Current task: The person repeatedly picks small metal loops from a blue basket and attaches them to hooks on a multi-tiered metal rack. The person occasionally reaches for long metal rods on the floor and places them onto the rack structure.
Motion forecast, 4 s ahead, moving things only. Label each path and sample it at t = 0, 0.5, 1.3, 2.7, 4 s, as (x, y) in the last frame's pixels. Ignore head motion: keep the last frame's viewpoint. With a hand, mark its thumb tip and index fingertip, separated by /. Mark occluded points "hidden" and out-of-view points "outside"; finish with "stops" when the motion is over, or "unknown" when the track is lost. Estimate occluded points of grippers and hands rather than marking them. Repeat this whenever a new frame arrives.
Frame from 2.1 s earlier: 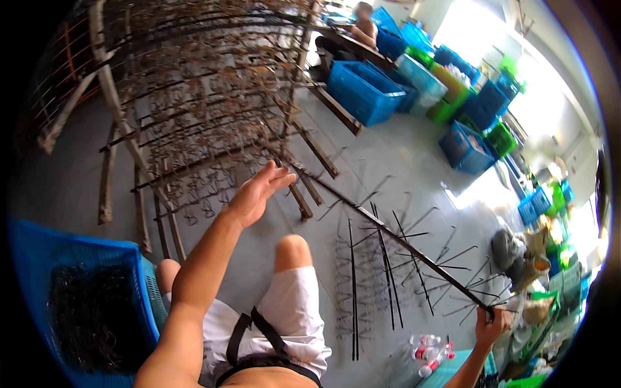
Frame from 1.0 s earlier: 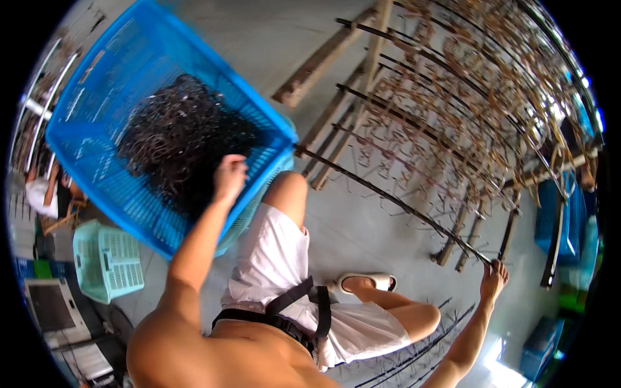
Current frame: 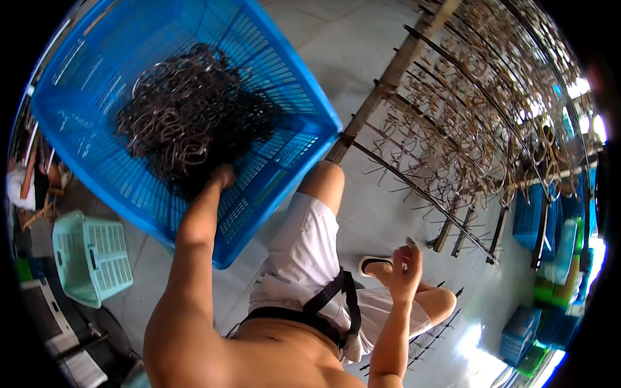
brown eyeglass frame: hidden (336, 193) (414, 178) (395, 163) (410, 169)
bunch of brown eyeglass frames: hidden hidden hidden (251, 141) (245, 129)
left hand: (239, 173)/(237, 172) (328, 201)/(338, 204) (210, 151)/(205, 127) (253, 160)/(251, 152) (219, 144)/(235, 142)
right hand: (400, 256)/(409, 244) (350, 219)/(356, 200) (419, 186)/(412, 183) (395, 172)/(405, 164) (278, 163)/(307, 139)

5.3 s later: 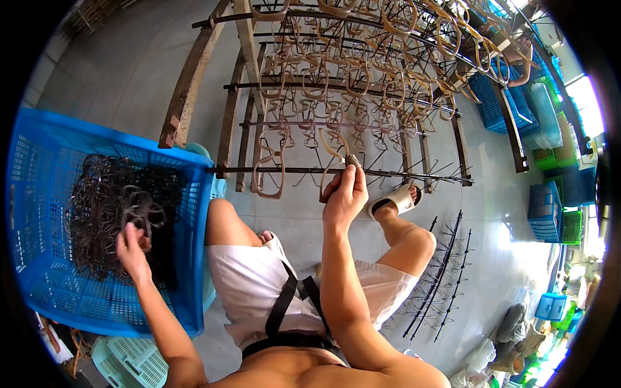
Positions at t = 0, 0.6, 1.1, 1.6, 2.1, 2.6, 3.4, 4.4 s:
bunch of brown eyeglass frames: (141, 213) (136, 234) (157, 217) (158, 229) (142, 224) (144, 228) (131, 227) (150, 223)
left hand: (130, 223)/(138, 227) (128, 233)/(134, 235) (154, 225)/(161, 227) (130, 235)/(133, 237) (136, 247)/(147, 243) (126, 256)/(142, 256) (113, 240)/(118, 239) (138, 247)/(134, 236)
right hand: (353, 167)/(342, 167) (339, 167)/(330, 163) (331, 169)/(334, 162) (316, 198)/(336, 183) (162, 245)/(166, 242) (154, 247)/(149, 229) (155, 239)/(151, 224) (163, 223)/(167, 213)

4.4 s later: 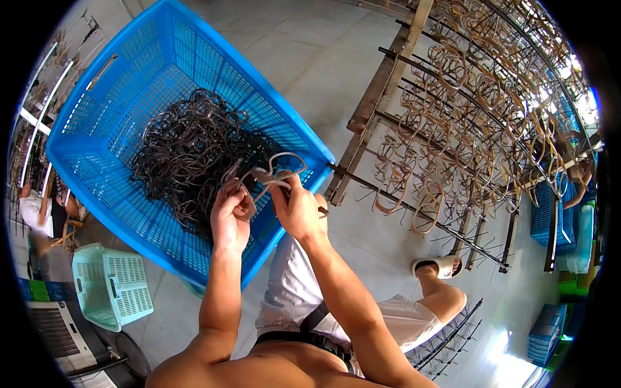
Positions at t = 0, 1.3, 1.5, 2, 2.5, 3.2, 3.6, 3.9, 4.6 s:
bunch of brown eyeglass frames: (262, 179) (308, 221) (333, 255) (342, 244) (329, 252) (343, 273) (352, 258) (370, 255) (381, 236)
brown eyeglass frame: hidden hidden hidden (467, 235) (449, 224) (442, 220) (446, 220) (453, 225) (453, 225)
left hand: (236, 193)/(237, 181) (290, 214)/(283, 208) (335, 249)/(317, 235) (341, 229)/(349, 238) (341, 244)/(348, 249) (336, 261)/(342, 252) (340, 259)/(341, 250) (351, 261)/(354, 250) (377, 230)/(383, 224)
right hand: (275, 187)/(282, 180) (382, 232)/(346, 204) (364, 238)/(340, 248) (469, 250)/(469, 242) (458, 233)/(457, 226) (449, 229)/(449, 222) (450, 230)/(453, 223) (448, 240)/(457, 231) (463, 273)/(457, 274)

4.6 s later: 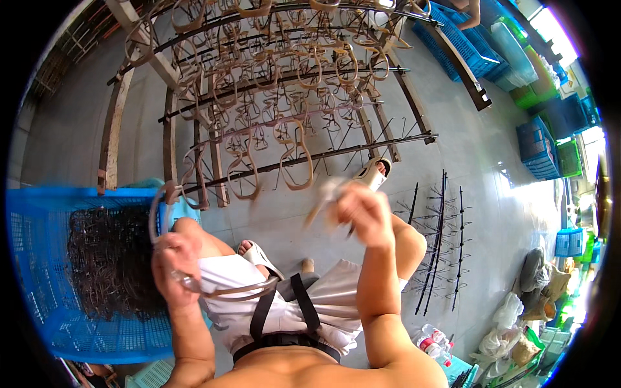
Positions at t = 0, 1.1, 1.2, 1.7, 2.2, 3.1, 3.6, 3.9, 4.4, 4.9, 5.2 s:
bunch of brown eyeglass frames: (184, 252) (224, 229) (224, 229) (220, 219) (243, 217) hidden hidden hidden hidden hidden hidden
brown eyeglass frame: (328, 202) (343, 143) (341, 143) (328, 147) (339, 145) stops
brown eyeglass frame: hidden hidden hidden hidden hidden (396, 131) (382, 135) (383, 136) (376, 135) (372, 136) (378, 138)
brown eyeglass frame: hidden hidden hidden hidden hidden (279, 233) (282, 232) (285, 231) (288, 231) (286, 228) (293, 229)
left hand: (170, 253)/(182, 238) (201, 257)/(204, 239) (202, 258)/(207, 240) (192, 245)/(203, 232) (214, 241)/(228, 228) (258, 239)/(271, 231) (262, 239)/(275, 232) (265, 239)/(277, 231) (268, 239)/(281, 231) (268, 238)/(280, 229) (280, 243)/(287, 236)
right hand: (336, 204)/(332, 208) (359, 150)/(357, 142) (356, 149)/(354, 141) (340, 151)/(338, 144) (342, 160)/(353, 148) (404, 138)/(400, 134) (398, 139)/(394, 133) (398, 141)/(392, 135) (392, 140)/(384, 133) (384, 139)/(380, 134) (381, 150)/(390, 139)

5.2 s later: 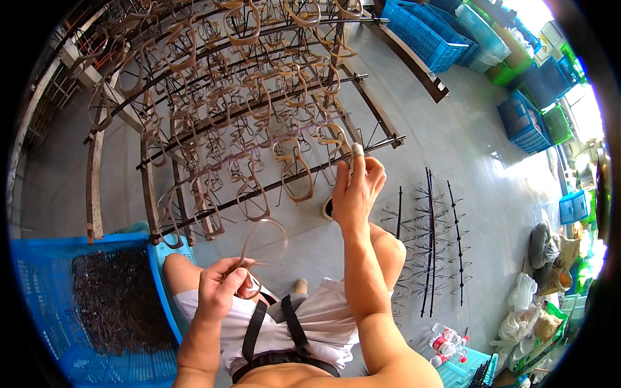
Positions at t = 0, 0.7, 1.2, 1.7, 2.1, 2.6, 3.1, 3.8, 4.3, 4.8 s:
brown eyeglass frame: (257, 258) (375, 139) (379, 136) (378, 138) (373, 138) (365, 141) (371, 141) hidden hidden hidden
left hand: (245, 273)/(253, 266) (150, 231)/(152, 226) (155, 226)/(160, 226) (156, 227)/(160, 227) (156, 225)/(161, 225) (158, 224)/(163, 225) (160, 223)/(165, 223) (166, 278)/(159, 274) (141, 241)/(145, 248) (138, 283)/(139, 281)
right hand: (338, 167)/(346, 154) (396, 139)/(388, 136) (396, 140)/(390, 137) (394, 139)/(388, 136) (392, 138)/(385, 135) (379, 142)/(374, 141) (388, 135)/(382, 134) (427, 192)/(433, 188) (273, 274)/(269, 260) (148, 286)/(134, 277)

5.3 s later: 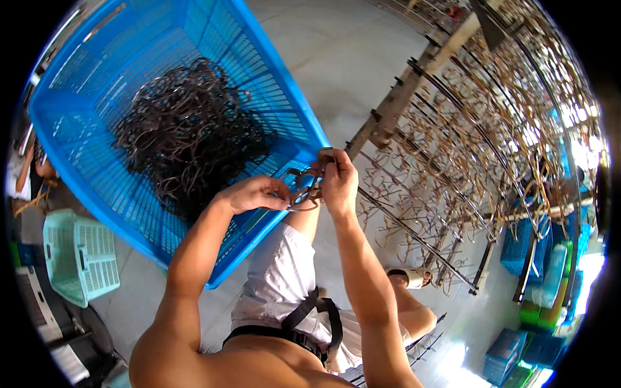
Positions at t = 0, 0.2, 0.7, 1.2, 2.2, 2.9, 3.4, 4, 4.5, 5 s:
brown eyeglass frame: (306, 184) (305, 184) (317, 229) (395, 210) (387, 194) (376, 188) (376, 190) (373, 190) (382, 199) (382, 199)
brown eyeglass frame: (294, 190) (290, 187) (293, 200) (320, 193) (354, 180) (343, 180) (347, 176) (342, 176) (338, 177) (428, 240)
left hand: (284, 207)/(289, 198) (296, 206)/(297, 190) (301, 201)/(284, 210) (311, 163)/(319, 180) (368, 196)/(363, 191) (357, 191)/(356, 191) (357, 188)/(355, 188) (353, 186)/(351, 180) (347, 184)/(344, 187) (283, 157)/(272, 149)
right hand: (327, 167)/(320, 156) (326, 174)/(324, 163) (322, 237)/(317, 224) (392, 212)/(393, 208) (389, 203)/(382, 198) (371, 200)/(377, 192) (373, 200)/(371, 198) (368, 199)/(377, 190) (365, 219)/(387, 212) (426, 256)/(424, 247)

